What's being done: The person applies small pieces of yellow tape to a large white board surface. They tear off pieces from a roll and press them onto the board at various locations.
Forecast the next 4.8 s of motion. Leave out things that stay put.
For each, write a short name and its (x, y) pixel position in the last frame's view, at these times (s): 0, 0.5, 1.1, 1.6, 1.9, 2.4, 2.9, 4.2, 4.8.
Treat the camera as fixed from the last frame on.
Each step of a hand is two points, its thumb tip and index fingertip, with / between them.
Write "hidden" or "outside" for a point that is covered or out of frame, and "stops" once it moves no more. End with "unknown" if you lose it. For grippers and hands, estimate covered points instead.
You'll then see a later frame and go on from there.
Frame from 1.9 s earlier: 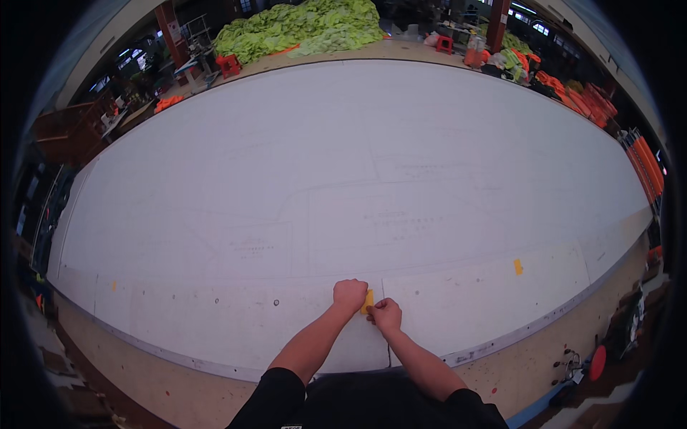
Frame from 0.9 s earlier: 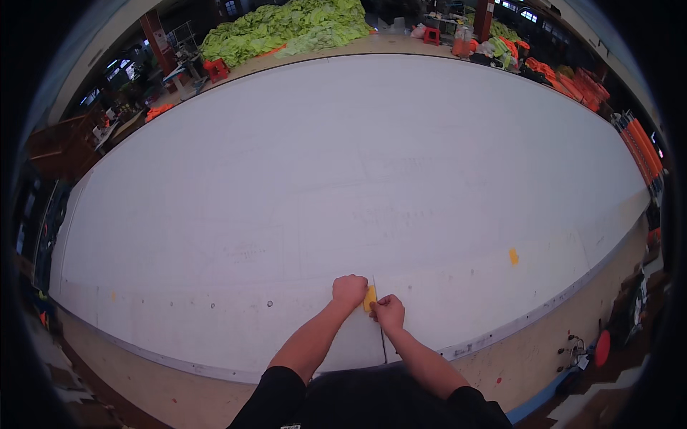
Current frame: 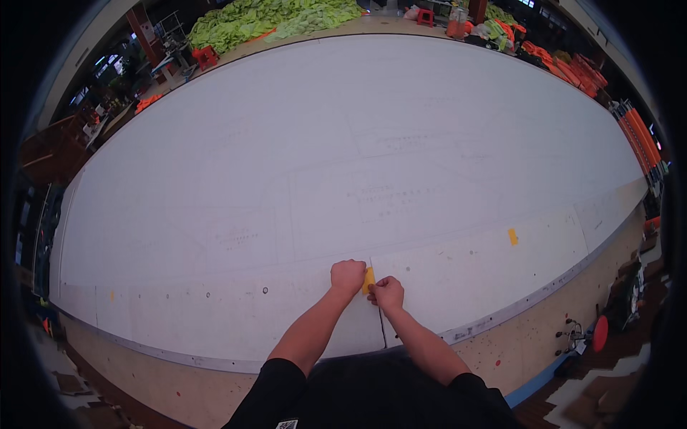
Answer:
yellow tape roll: hidden hidden hidden (324, 326) (338, 345) (382, 364) hidden (488, 392) (490, 390)
left hand: (365, 271)/(358, 272) (365, 271)/(360, 273) (360, 265)/(352, 264) (319, 309)/(320, 311) (331, 341)/(325, 330) (381, 365)/(373, 351) (420, 426)/(417, 425) (482, 391)/(473, 394) (486, 388)/(476, 392)
right hand: (369, 286)/(376, 288) (371, 286)/(379, 287) (372, 288)/(381, 290) (350, 305)/(360, 272) (360, 328)/(364, 295) (504, 257)/(504, 247) (500, 232)/(495, 229) (495, 236)/(494, 235) (497, 238)/(494, 236)

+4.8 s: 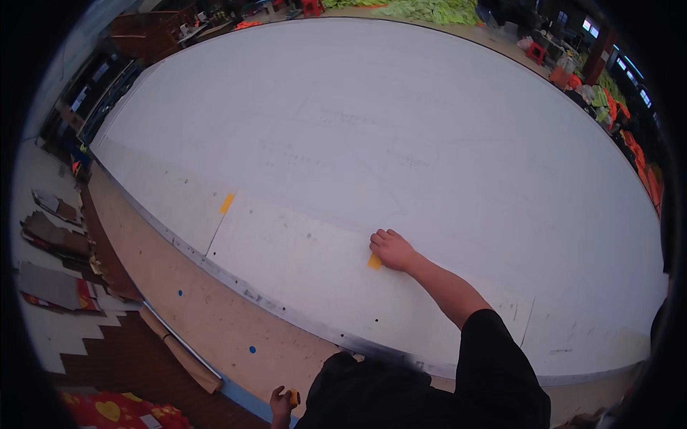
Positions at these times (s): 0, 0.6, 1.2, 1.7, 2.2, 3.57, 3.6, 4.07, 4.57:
yellow tape roll: (293, 398) (300, 363) (400, 370) (441, 350) (481, 326) (472, 293) (472, 293) (468, 280) (479, 280)
yellow tape piece: (375, 260) (399, 320) (418, 385) (476, 374) (494, 354) (485, 319) (485, 319) (482, 305) (487, 306)
left hand: (289, 391)/(283, 387) (303, 361)/(303, 355) (411, 378)/(404, 371) (464, 367)/(461, 363) (480, 341)/(479, 336) (466, 312)/(466, 310) (466, 312)/(466, 309) (465, 302)/(464, 298) (474, 302)/(473, 297)
right hand: (382, 254)/(377, 250) (399, 319)/(404, 317) (409, 381)/(421, 383) (468, 373)/(471, 365) (476, 354)/(477, 347) (471, 328)/(471, 324) (471, 327)/(471, 323) (467, 317)/(466, 311) (474, 317)/(473, 312)

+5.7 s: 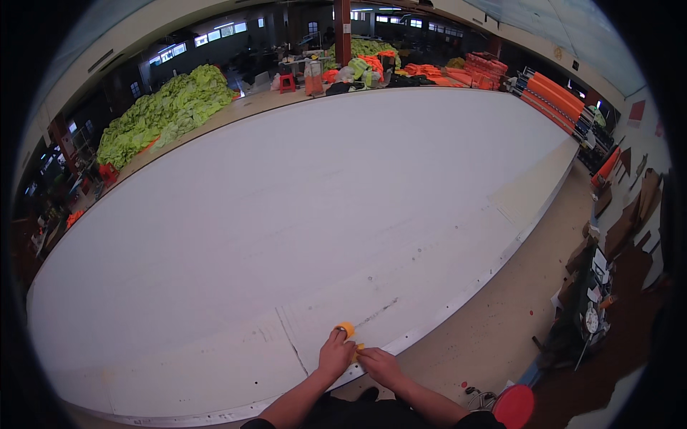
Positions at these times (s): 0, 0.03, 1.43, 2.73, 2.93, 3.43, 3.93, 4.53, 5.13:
yellow tape roll: (345, 330) (353, 328) (449, 235) (439, 231) (436, 231) (434, 231) (430, 230) (442, 261) (484, 243)
yellow tape piece: (360, 350) (366, 348) (468, 235) (458, 230) (455, 231) (454, 231) (454, 233) (455, 238) (454, 231)
left hand: (355, 349)/(352, 347) (363, 347)/(361, 345) (462, 245)/(458, 241) (449, 238)/(448, 236) (447, 239)/(446, 237) (446, 238)/(444, 236) (441, 236)/(439, 233) (453, 266)/(449, 260) (489, 253)/(493, 251)
right hand: (363, 361)/(359, 357) (372, 359)/(368, 355) (468, 247)/(467, 244) (459, 244)/(457, 242) (457, 245)/(454, 243) (456, 246)/(453, 244) (458, 245)/(454, 243) (450, 256)/(442, 235) (496, 248)/(489, 242)

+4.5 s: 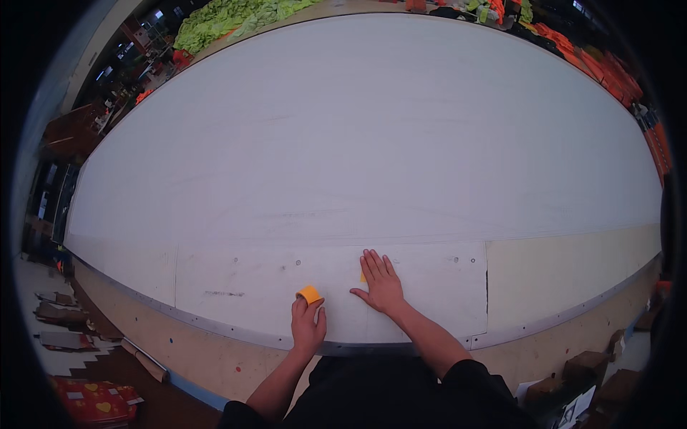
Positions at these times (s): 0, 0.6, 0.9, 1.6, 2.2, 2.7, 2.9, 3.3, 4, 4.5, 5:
yellow tape roll: (309, 296) (353, 328) (392, 367) (526, 407) hidden hidden hidden hidden hidden hidden (638, 278)
yellow tape piece: hidden hidden hidden (532, 413) (593, 371) (614, 329) (619, 317) (629, 286) (624, 285) (635, 289) (636, 297)
left hand: (321, 310)/(322, 300) (349, 343)/(354, 347) (383, 380)/(383, 385) (529, 412)/(533, 401) (589, 365)/(588, 360) (611, 320)/(610, 314) (616, 307)/(615, 302) (627, 285)/(625, 283) (626, 281)/(627, 279) (635, 288)/(635, 286) (639, 280)/(638, 275)
right hand: (353, 291)/(365, 258) (383, 342)/(383, 326) (395, 378)/(399, 366) (536, 416)/(538, 415) (597, 376)/(600, 374) (615, 319)/(617, 316) (619, 306)/(620, 305) (629, 284)/(630, 282) (623, 281)/(622, 279) (635, 291)/(634, 288) (637, 297)/(635, 296)

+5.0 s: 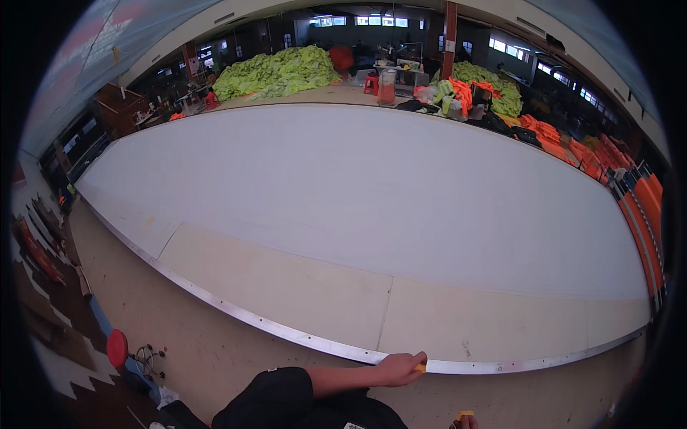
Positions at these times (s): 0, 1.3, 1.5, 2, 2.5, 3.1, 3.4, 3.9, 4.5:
yellow tape roll: (420, 367) (328, 288) (314, 276) (294, 270) (298, 282) (351, 306) (384, 329) (374, 327) (328, 314)
yellow tape piece: (466, 415) (339, 314) (321, 300) (304, 286) (304, 296) (356, 326) (387, 353) (379, 347) (335, 332)
left hand: (421, 372)/(423, 363) (337, 311)/(335, 303) (318, 293)/(316, 289) (300, 283)/(299, 281) (303, 298)/(303, 297) (354, 326)/(354, 323) (386, 351)/(384, 347) (377, 344)/(375, 341) (334, 329)/(332, 328)
right hand: (465, 416)/(466, 414) (344, 329)/(344, 317) (324, 315)/(326, 306) (305, 297)/(308, 293) (300, 303)/(298, 296) (355, 336)/(354, 330) (387, 363)/(388, 357) (378, 357)/(379, 351) (339, 344)/(340, 336)

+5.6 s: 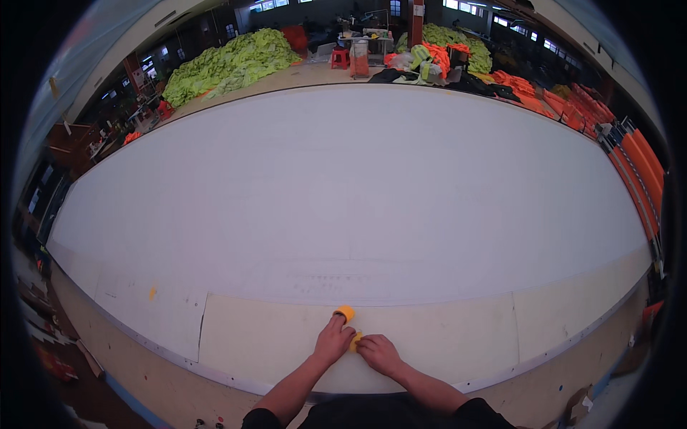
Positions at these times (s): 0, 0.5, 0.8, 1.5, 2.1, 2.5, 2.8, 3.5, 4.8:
yellow tape roll: (345, 314) (390, 312) (401, 309) (396, 305) (399, 305) (399, 304) (398, 303) (398, 302) (370, 302)
yellow tape piece: (355, 341) (394, 340) (404, 338) (402, 336) (402, 336) (402, 336) (402, 335) (404, 333) hidden
left hand: (353, 335)/(351, 332) (392, 335)/(391, 332) (402, 332)/(401, 330) (401, 330)/(399, 327) (399, 329)/(398, 327) (400, 329)/(398, 325) (400, 329)/(398, 324) (403, 326)/(401, 323) (377, 323)/(381, 311)
right hand: (363, 353)/(358, 348) (397, 353)/(395, 348) (407, 351)/(405, 346) (404, 348)/(403, 345) (406, 348)/(405, 344) (405, 347)/(404, 344) (406, 347)/(404, 343) (407, 346)/(406, 342) (386, 348)/(400, 320)

